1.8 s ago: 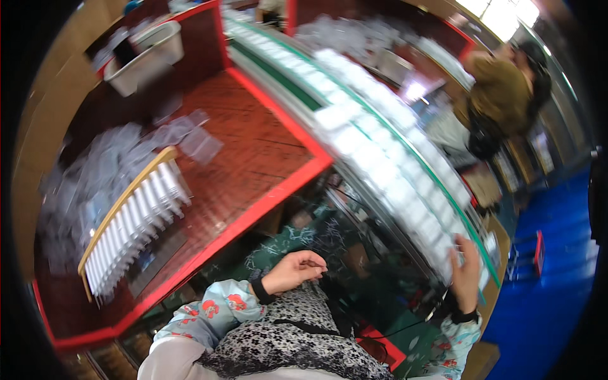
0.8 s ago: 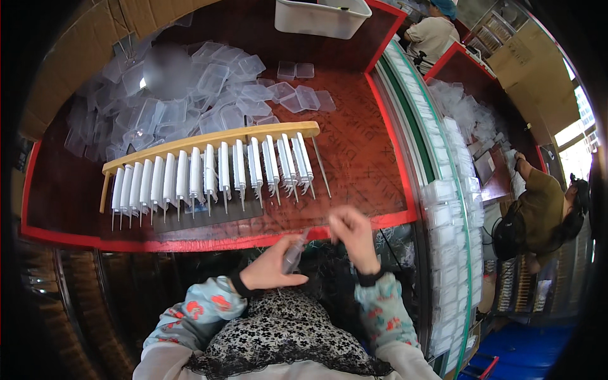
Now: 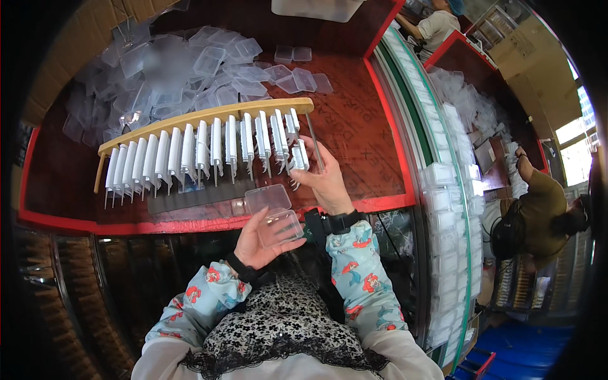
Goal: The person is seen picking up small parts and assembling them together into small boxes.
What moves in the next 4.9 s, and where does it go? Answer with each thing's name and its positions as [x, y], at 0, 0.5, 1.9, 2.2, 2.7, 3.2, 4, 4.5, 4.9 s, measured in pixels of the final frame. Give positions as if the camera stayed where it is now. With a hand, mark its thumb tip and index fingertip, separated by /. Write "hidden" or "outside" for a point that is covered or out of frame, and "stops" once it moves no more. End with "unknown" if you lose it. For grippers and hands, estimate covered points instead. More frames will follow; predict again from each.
clear hinged plastic box: [275, 215] [302, 213] [310, 225] [290, 245] [287, 231] [283, 235] [367, 244] hidden hidden
clear hinged plastic box: [285, 79] [285, 79] [285, 79] [285, 79] [285, 79] [285, 79] [285, 79] [285, 79] [299, 106]
bunch of white floss picks: [299, 155] [309, 231] [298, 239] [284, 242] [289, 236] [296, 235] [350, 243] hidden hidden
left hand: [264, 207]/[289, 210] [281, 200]/[311, 204] [283, 201]/[314, 220] [269, 194]/[309, 228] [291, 235]/[292, 217] [301, 233]/[300, 220] [337, 230]/[349, 223] [286, 208]/[284, 204] [260, 224]/[258, 215]
right hand: [292, 174]/[299, 141] [310, 247]/[317, 214] [301, 236]/[316, 201] [287, 256]/[294, 240] [296, 237]/[306, 224] [306, 244]/[317, 228] [339, 250]/[367, 235] [382, 178]/[400, 156] [281, 76]/[293, 55]

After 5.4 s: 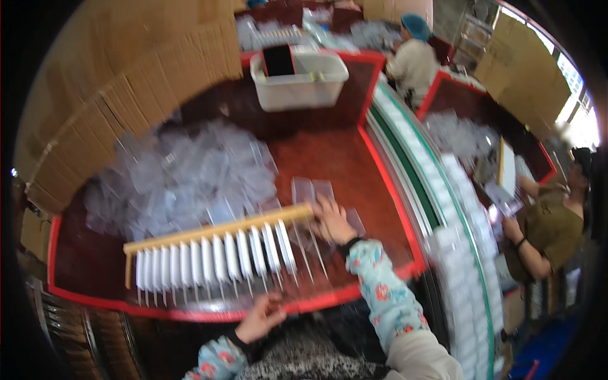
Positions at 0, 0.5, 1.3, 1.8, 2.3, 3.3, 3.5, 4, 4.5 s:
clear hinged plastic box: [350, 224] [354, 252] [267, 312] [298, 304] [279, 304] [293, 327] [278, 327] [256, 330] [300, 335]
clear hinged plastic box: [323, 231] [311, 249] stops
bunch of white floss picks: [286, 249] [286, 249] [293, 267] [300, 317] [281, 313] [291, 330] [276, 328] [253, 334] [300, 336]
left hand: [285, 313]/[280, 297] [300, 302]/[313, 307] [255, 305]/[277, 305] [272, 291]/[304, 287] [259, 290]/[291, 291] [270, 294]/[311, 306] [256, 297]/[294, 306] [260, 328]/[257, 316] [281, 314]/[307, 318]
right hand: [310, 222]/[313, 198] [337, 268]/[359, 237] [291, 281]/[291, 252] [298, 334]/[303, 299] [285, 245]/[292, 222] [299, 337]/[304, 315] [290, 339]/[292, 333] [264, 332]/[272, 321] [304, 344]/[317, 327]

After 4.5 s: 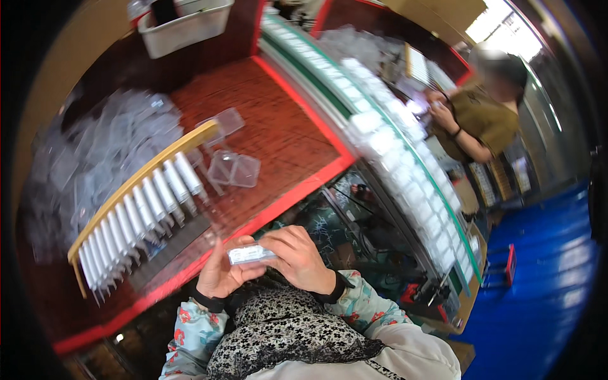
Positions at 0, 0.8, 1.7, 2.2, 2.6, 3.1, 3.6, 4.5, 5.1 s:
clear hinged plastic box: [234, 169] [234, 169] [201, 264] [215, 244] [237, 227] [228, 250] [208, 256] [268, 232] [274, 241]
bunch of white floss picks: [189, 175] [189, 175] [198, 184] [225, 247] [248, 237] [233, 263] [212, 269] [277, 233] [274, 242]
bunch of white floss picks: hidden hidden [193, 159] [193, 159] [193, 159] [193, 159] [206, 179] hidden hidden
left hand: [225, 241]/[254, 238] [265, 237]/[267, 229] [181, 281]/[208, 252] [195, 245]/[219, 230] [217, 227]/[233, 214] [212, 242]/[241, 240] [190, 253]/[216, 244] [260, 229]/[266, 212] [271, 237]/[264, 228]
right hand: [262, 268]/[267, 242] [295, 183]/[300, 151] [208, 198]/[204, 165] [231, 255]/[228, 222] [242, 257]/[247, 213] [219, 186]/[220, 161] [203, 193]/[201, 168] [282, 252]/[286, 241] [280, 242]/[282, 225]

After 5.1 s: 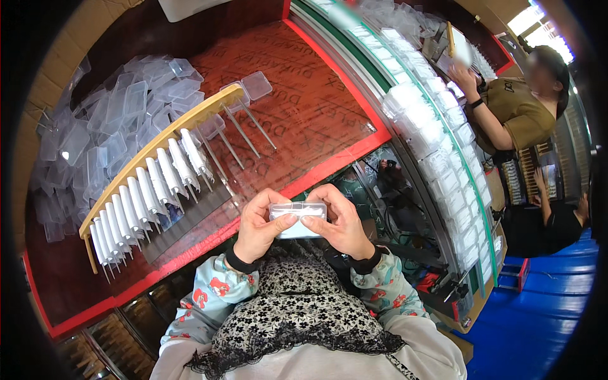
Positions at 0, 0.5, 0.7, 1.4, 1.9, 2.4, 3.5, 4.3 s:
clear hinged plastic box: [297, 218] [302, 220] [311, 214] hidden hidden hidden hidden hidden
clear hinged plastic box: [245, 91] [245, 91] [245, 91] [245, 91] [276, 134] [227, 245] [231, 228] [225, 223]
bunch of white floss picks: [297, 222] [302, 223] [311, 214] hidden hidden hidden hidden hidden
bunch of white floss picks: [194, 152] [194, 152] [194, 152] [194, 152] [194, 152] [199, 157] [239, 243] [233, 237]
bunch of white floss picks: hidden hidden hidden hidden hidden [194, 135] [194, 135] [248, 215]
left hand: [294, 215]/[287, 204] [303, 219]/[300, 206] [287, 196]/[314, 198] [306, 214]/[311, 204] [240, 220]/[257, 213] [215, 243]/[243, 234] [210, 223]/[240, 212] [209, 224]/[235, 209]
right hand: [304, 221]/[307, 201] [315, 220]/[317, 207] [320, 223]/[327, 206] [371, 146]/[377, 126] [270, 166]/[267, 163] [214, 175]/[210, 141] [227, 195]/[224, 155] [250, 232]/[235, 205]

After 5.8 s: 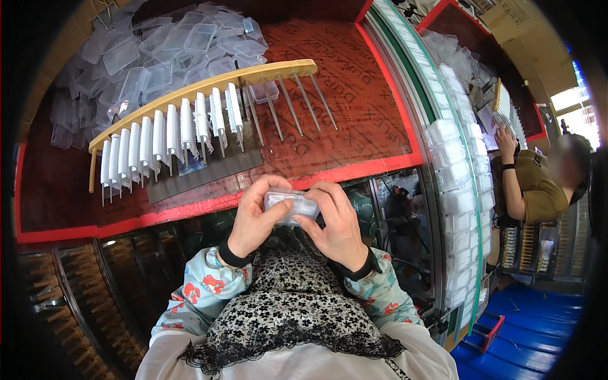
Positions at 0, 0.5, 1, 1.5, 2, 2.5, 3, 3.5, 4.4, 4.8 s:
clear hinged plastic box: [291, 206] [297, 223] [301, 213] [300, 230] [402, 230] hidden hidden hidden hidden hidden
clear hinged plastic box: [261, 89] [261, 89] [261, 89] [261, 89] [261, 89] [261, 89] [292, 120] [236, 222] [254, 189] [233, 186]
bunch of white floss picks: [291, 208] [296, 229] [298, 216] [296, 235] [388, 228] hidden hidden hidden hidden hidden
bunch of white floss picks: [234, 110] [234, 110] [234, 110] [234, 110] [234, 110] [234, 110] [234, 110] [242, 116] [261, 209] [242, 200]
left hand: [292, 202]/[289, 187] [298, 218]/[289, 204] [306, 215]/[300, 200] [303, 227]/[295, 217] [362, 212]/[371, 207] [327, 206]/[331, 201] [255, 203]/[262, 195] [238, 220]/[261, 207] [233, 179]/[266, 174] [216, 176]/[249, 176]
right hand: [302, 216]/[312, 194] [308, 221]/[311, 206] [311, 225]/[322, 201] [312, 230]/[315, 215] [397, 244]/[423, 222] [431, 207]/[455, 186] [281, 141]/[283, 135] [246, 141]/[251, 108] [267, 226]/[270, 184] [249, 127]/[256, 102]

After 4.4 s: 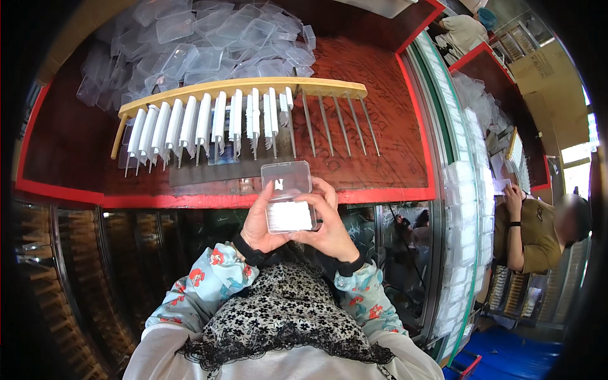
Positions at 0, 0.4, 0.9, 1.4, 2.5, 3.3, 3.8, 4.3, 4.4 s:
clear hinged plastic box: [289, 197] [268, 189] [275, 192] [330, 211] [333, 223] hidden hidden hidden hidden
clear hinged plastic box: hidden [129, 145] [129, 145] hidden hidden hidden [120, 153] [150, 214] [165, 199]
bunch of white floss picks: [290, 217] [271, 204] [276, 208] [319, 229] [327, 225] hidden hidden hidden hidden
bunch of white floss picks: [286, 100] [289, 103] [298, 187] hidden hidden hidden hidden hidden hidden
left hand: [266, 182]/[298, 184] [249, 175]/[281, 183] [257, 179]/[288, 183] [294, 181]/[337, 204] [324, 209]/[328, 210] [367, 241]/[370, 241] [152, 170]/[132, 165] [159, 231]/[153, 209] [169, 230]/[165, 208]
right hand: [290, 234]/[301, 194] [293, 135]/[303, 113] [293, 204]/[294, 171] [335, 211]/[351, 185] [333, 234]/[343, 219] [446, 276]/[468, 263] [293, 252]/[287, 238] [204, 237]/[190, 213] [208, 237]/[196, 214]

